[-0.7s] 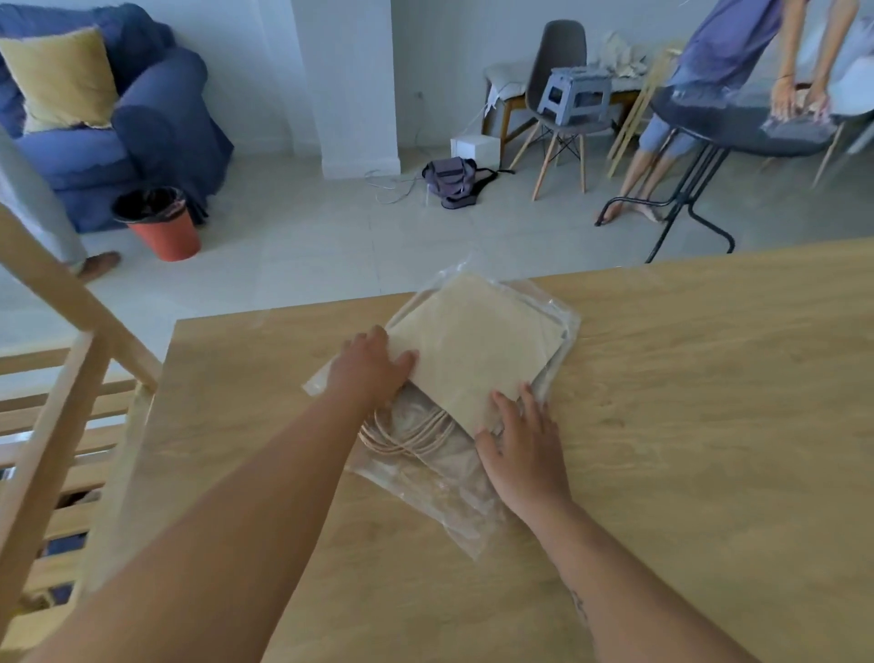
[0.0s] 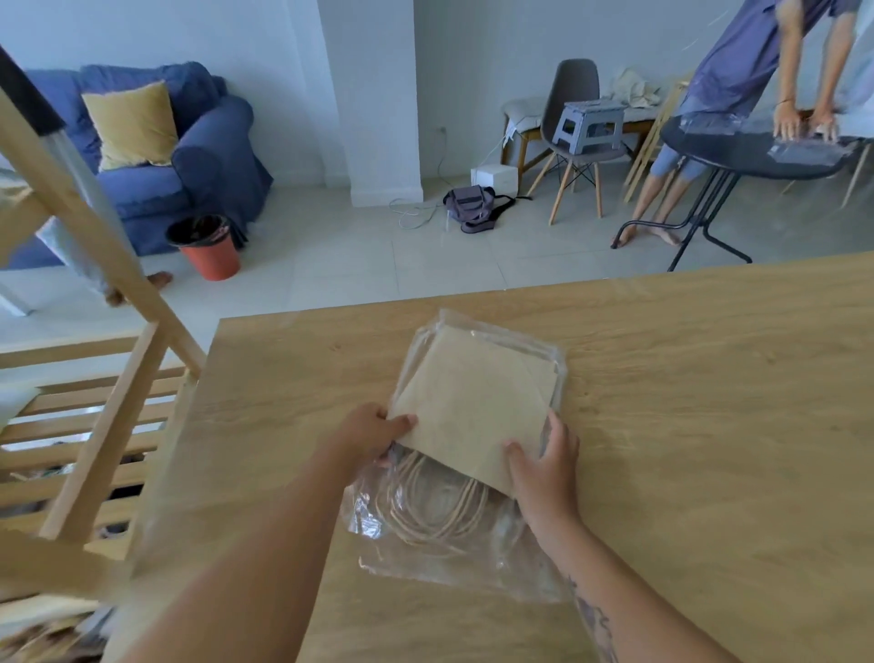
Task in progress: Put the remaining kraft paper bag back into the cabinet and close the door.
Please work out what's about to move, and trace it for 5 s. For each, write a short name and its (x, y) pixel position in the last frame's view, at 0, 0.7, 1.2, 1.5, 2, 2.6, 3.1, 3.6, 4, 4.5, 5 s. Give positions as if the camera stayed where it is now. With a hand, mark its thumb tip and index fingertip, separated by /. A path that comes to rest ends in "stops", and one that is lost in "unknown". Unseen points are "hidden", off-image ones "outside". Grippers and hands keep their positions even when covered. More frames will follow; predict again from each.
kraft paper bags in clear plastic wrap: (467, 431) outside outside outside outside outside (412, 653) (422, 658) stops
left hand: (414, 418)/(399, 431) outside outside outside outside outside outside outside unknown
right hand: (510, 439)/(546, 411) (527, 625)/(527, 613) outside outside outside outside/(469, 651) (464, 625)/(468, 596) outside outside outside outside

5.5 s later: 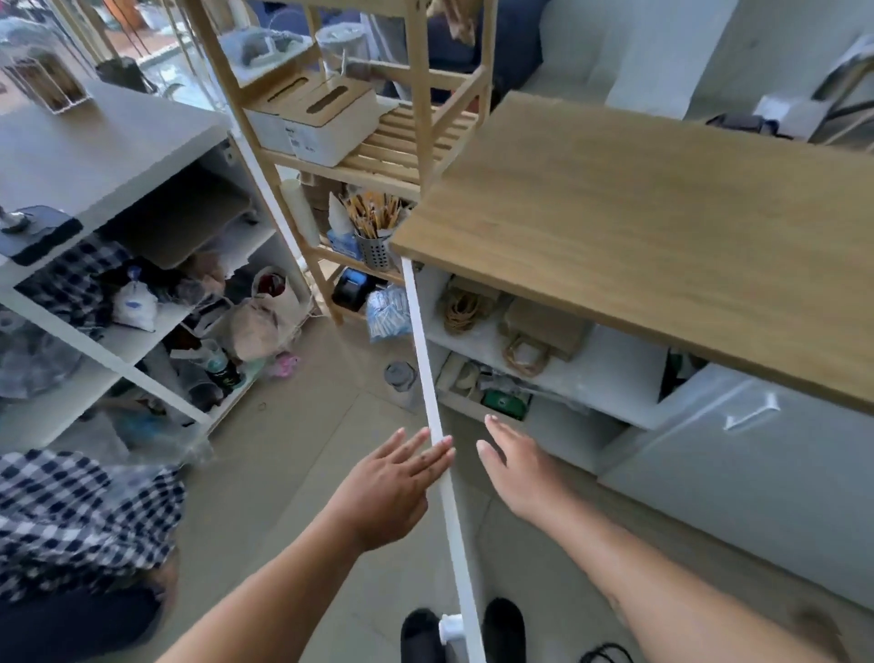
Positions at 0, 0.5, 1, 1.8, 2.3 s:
white cabinet door: (445, 472) (503, 424) (554, 407) (558, 335) (560, 324)
left hand: (421, 495)/(447, 456) (514, 449)/(520, 396) (561, 398)/(551, 330) (555, 319)/(568, 257) (565, 267)/(562, 232)
right hand: (482, 438)/(488, 410) (538, 496)/(549, 463) (611, 443)/(648, 400) (644, 374)/(694, 323) (643, 294)/(680, 273)

